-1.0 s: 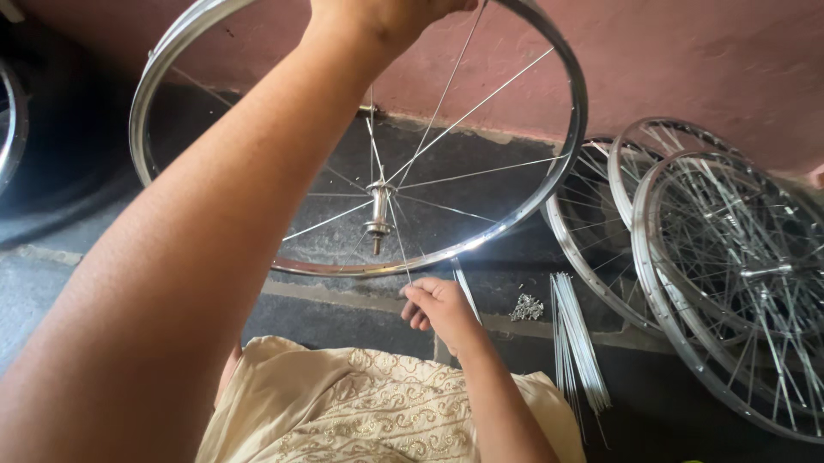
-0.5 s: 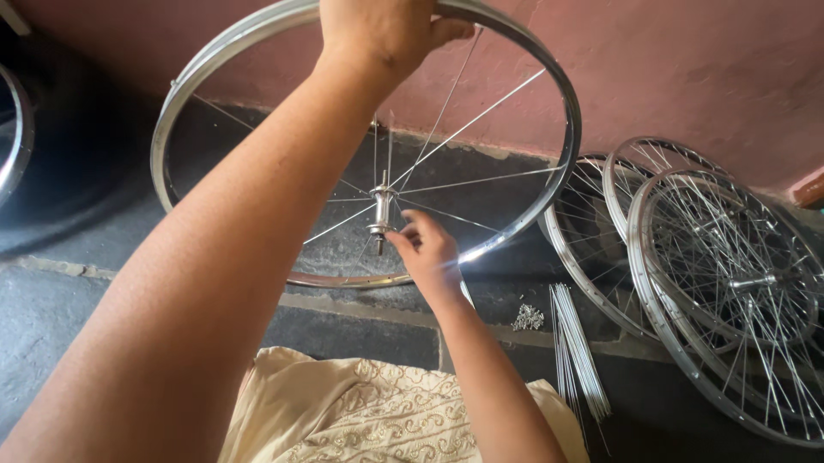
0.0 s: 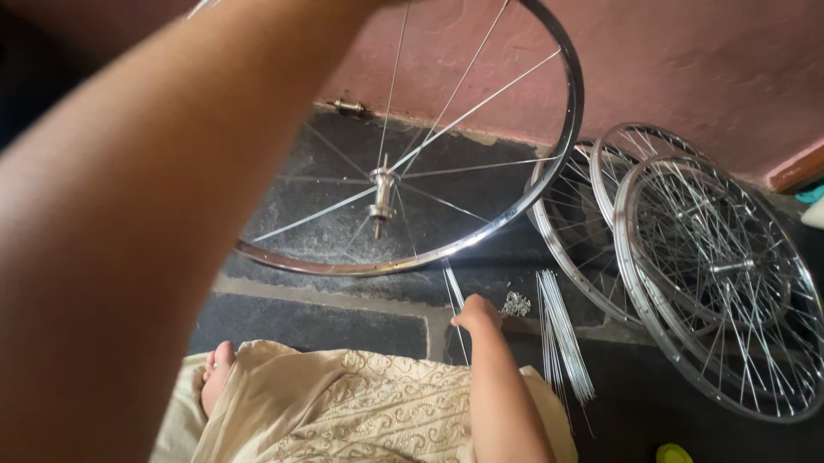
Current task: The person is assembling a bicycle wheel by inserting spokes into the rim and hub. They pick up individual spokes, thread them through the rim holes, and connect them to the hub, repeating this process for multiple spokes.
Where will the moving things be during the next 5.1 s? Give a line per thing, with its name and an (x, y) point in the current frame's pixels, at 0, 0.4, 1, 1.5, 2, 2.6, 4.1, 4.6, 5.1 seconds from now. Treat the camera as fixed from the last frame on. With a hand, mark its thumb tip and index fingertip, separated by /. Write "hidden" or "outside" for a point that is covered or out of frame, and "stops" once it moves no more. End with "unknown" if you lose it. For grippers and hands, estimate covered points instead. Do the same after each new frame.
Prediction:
partly laced bicycle wheel: (376, 152) (384, 147) (347, 153) (338, 141) (335, 145) (356, 150) (362, 155) stops
thin steel spoke: hidden hidden (471, 297) (519, 260) (437, 247) (429, 245) (415, 235) (381, 145) (381, 145)
left hand: (281, 255)/(267, 263) (233, 86)/(221, 82) (231, 340)/(222, 333) (212, 339)/(211, 341) (205, 347)/(210, 352) (203, 342)/(213, 353) (206, 348)/(212, 363) (214, 342)/(215, 350) (214, 339)/(211, 355)
right hand: (448, 324)/(462, 312) (445, 326)/(452, 315) (462, 301)/(468, 284) (515, 259)/(512, 247) (444, 268)/(433, 252) (435, 268)/(425, 249) (453, 310)/(416, 254) (443, 251)/(453, 230) (455, 321)/(467, 310)

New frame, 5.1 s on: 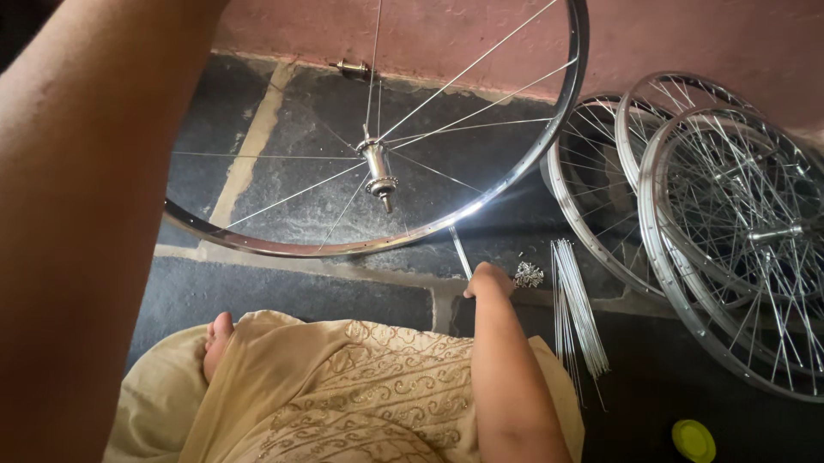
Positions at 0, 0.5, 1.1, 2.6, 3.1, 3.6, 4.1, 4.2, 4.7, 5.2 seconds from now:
partly laced bicycle wheel: (368, 126) (372, 122) (367, 120) (367, 125) (366, 122) (365, 122) (366, 123) (367, 122) (394, 109) (422, 104)
thin steel spoke: hidden (484, 262) (507, 212) (435, 215) (451, 205) (445, 190) (349, 106) stops
left hand: (230, 309)/(228, 324) (229, 311)/(234, 328) (226, 315)/(230, 330) (228, 319)/(232, 329) (229, 318)/(233, 327) (231, 319)/(234, 327) (226, 313)/(232, 331) (225, 312)/(232, 327) (227, 296)/(234, 315) (258, 93)/(254, 95)
right hand: (468, 292)/(481, 281) (488, 274)/(490, 273) (489, 225)/(500, 207) (466, 273)/(416, 188) (493, 259)/(429, 181) (504, 252)/(435, 182) (424, 219)/(439, 188) (430, 219)/(441, 192) (473, 288)/(489, 274) (473, 293)/(481, 282)

